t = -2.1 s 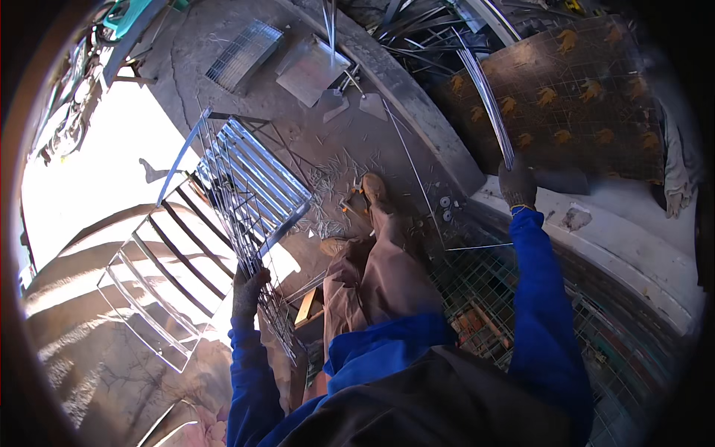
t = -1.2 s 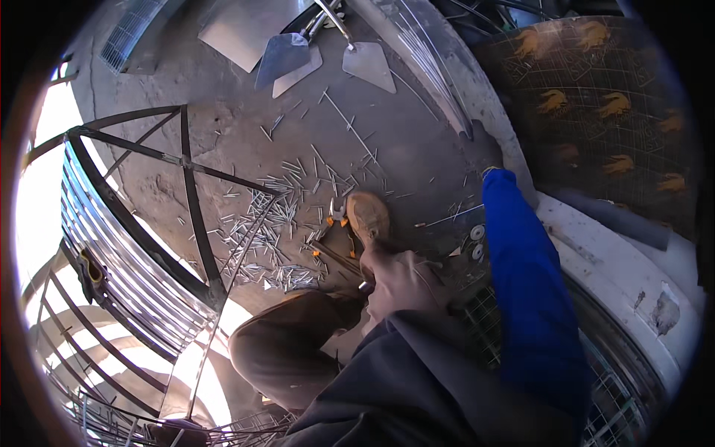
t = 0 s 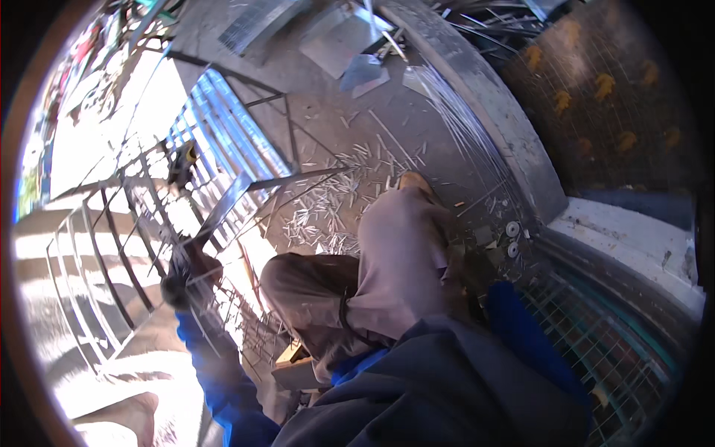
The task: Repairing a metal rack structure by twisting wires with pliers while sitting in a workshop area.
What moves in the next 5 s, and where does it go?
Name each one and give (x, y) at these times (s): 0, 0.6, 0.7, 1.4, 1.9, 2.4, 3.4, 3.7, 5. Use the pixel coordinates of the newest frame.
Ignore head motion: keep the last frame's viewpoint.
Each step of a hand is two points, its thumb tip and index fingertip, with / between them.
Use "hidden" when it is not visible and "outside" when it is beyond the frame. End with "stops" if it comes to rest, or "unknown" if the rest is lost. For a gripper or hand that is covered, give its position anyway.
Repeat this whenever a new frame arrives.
bundle of wire mesh strips: (188, 266) (212, 314) (218, 354) outside (287, 406) (292, 385) (309, 402) (318, 401) (318, 401)
left hand: (165, 287)/(196, 243) (160, 288)/(170, 265) (175, 335)/(181, 314) (291, 408)/(295, 405) (322, 364)/(310, 373) (328, 365)/(319, 373) (324, 379)/(329, 382) (327, 384)/(331, 386) (314, 396)/(321, 398)
right hand: (460, 268)/(460, 256) (522, 218)/(516, 203) (531, 215)/(525, 196) (385, 222)/(373, 208) (402, 219)/(394, 208) (408, 246)/(397, 233) (446, 203)/(420, 192) (447, 196)/(422, 186) (444, 205)/(418, 196)

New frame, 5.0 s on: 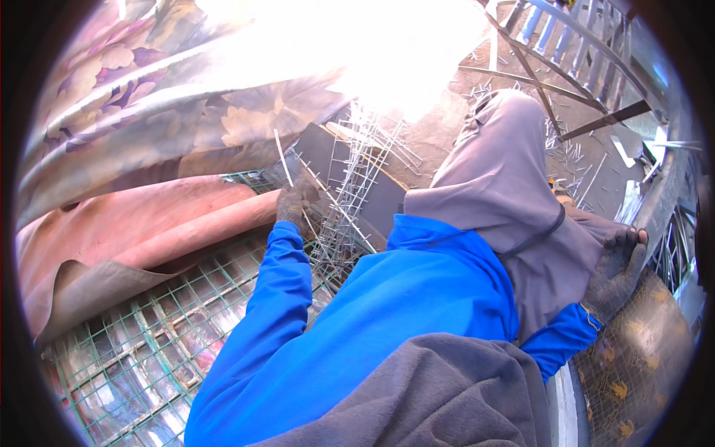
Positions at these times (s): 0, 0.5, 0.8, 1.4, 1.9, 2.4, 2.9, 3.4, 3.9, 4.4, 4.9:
single thin wire piece: (284, 159) (366, 73) outside (538, 68) (538, 91) (504, 69) (570, 15) hidden (574, 14) hidden hidden
left hand: (302, 179)/(301, 189) (330, 58)/(334, 63) (526, 13)/(533, 24) (483, 148)/(495, 106) (476, 141)/(501, 118) (475, 152)/(479, 127) (597, 4)/outside (581, 2)/(581, 3) (540, 7)/outside outside outside
right hand: (639, 254)/(640, 232) (631, 242)/(632, 225) (628, 242)/(630, 226) (599, 307)/(593, 306) (573, 304)/(573, 310) (570, 306)/(571, 313) (542, 249)/(550, 241) (558, 265)/(562, 258) (559, 256)/(561, 249) (558, 261)/(563, 251) (542, 266)/(548, 243)

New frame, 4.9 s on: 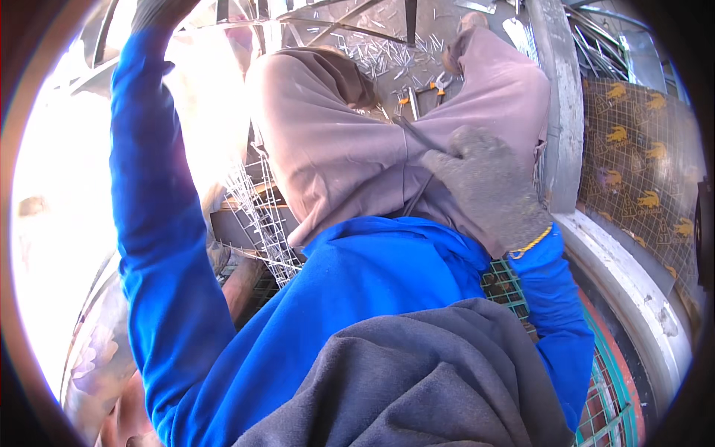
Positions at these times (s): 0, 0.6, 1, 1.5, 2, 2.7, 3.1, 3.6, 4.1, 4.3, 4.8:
left hand: outside (408, 240)/(407, 234) (393, 222)/(400, 220) (378, 307)/(379, 303) (409, 251)/(402, 222) (366, 246)/(361, 237) (380, 243)/(375, 232) (379, 246)/(384, 232) (327, 267)/(326, 257) (325, 253)/(326, 240) (355, 278)/(356, 260)
right hand: (447, 179)/(433, 155) (475, 204)/(473, 175) (489, 245)/(490, 231) (503, 187)/(507, 173) (478, 193)/(480, 172) (414, 255)/(418, 242) (397, 250)/(399, 227) (434, 241)/(433, 234) (448, 246)/(453, 243) (447, 232)/(446, 231) (434, 221)/(438, 207)

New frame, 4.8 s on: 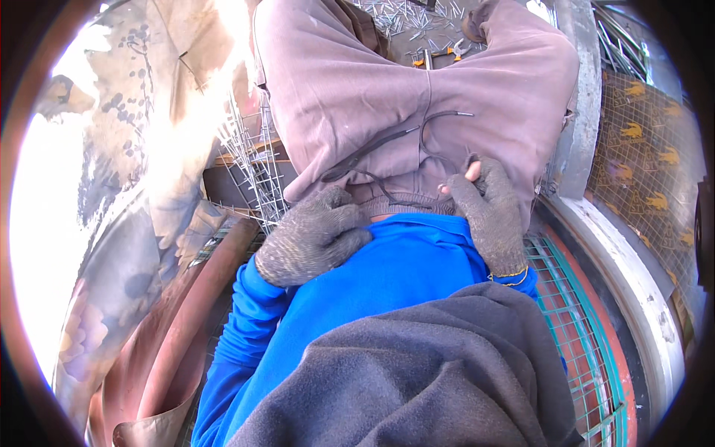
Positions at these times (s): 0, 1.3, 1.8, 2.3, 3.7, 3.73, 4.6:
left hand: (365, 240)/(365, 220) (420, 214)/(416, 200) (387, 206)/(389, 200) (342, 231)/(343, 221) (313, 207)/(319, 194) (308, 208)/(314, 197) (383, 208)/(379, 193)
right hand: (454, 183)/(458, 169) (440, 199)/(441, 191) (441, 216)/(444, 199) (452, 223)/(455, 205) (453, 202)/(444, 178) (453, 205)/(443, 181) (435, 217)/(434, 201)

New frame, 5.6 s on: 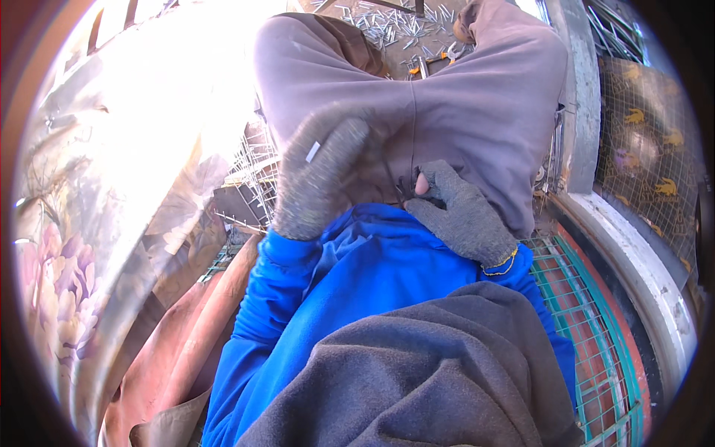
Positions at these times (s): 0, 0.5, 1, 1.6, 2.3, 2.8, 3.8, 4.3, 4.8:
left hand: (362, 135)/(367, 112) (390, 186)/(370, 174) (403, 198)/(405, 181) (410, 191)/(413, 162) (414, 214)/(402, 177) (408, 204)/(413, 179) (383, 183)/(394, 193) (357, 200)/(358, 192) (368, 222)/(374, 216)
right hand: (417, 206)/(427, 185) (417, 202)/(425, 182) (415, 196)/(426, 169) (414, 195)/(428, 167) (422, 199)/(435, 163) (422, 205)/(434, 174) (414, 200)/(417, 185) (454, 212)/(460, 197) (433, 217)/(438, 194)

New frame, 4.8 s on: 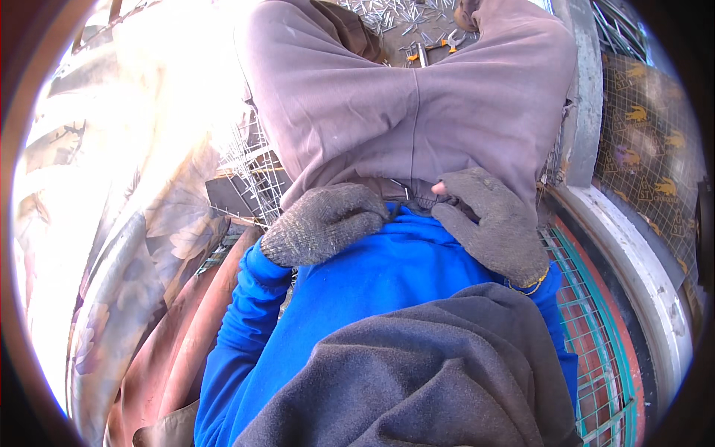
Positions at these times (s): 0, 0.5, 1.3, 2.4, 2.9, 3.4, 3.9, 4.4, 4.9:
left hand: (376, 221)/(381, 214) (398, 201)/(412, 186) (366, 188)/(362, 163) (365, 203)/(363, 193) (365, 208)/(368, 198) (350, 236)/(342, 206) (342, 228)/(336, 221) (301, 191)/(299, 183) (230, 211)/(224, 210)
right hand: (443, 216)/(447, 192) (424, 222)/(427, 200) (435, 207)/(437, 192) (435, 211)/(436, 190) (440, 200)/(441, 190) (477, 222)/(484, 200) (501, 222)/(503, 210) (460, 199)/(462, 188) (528, 103)/(527, 91)

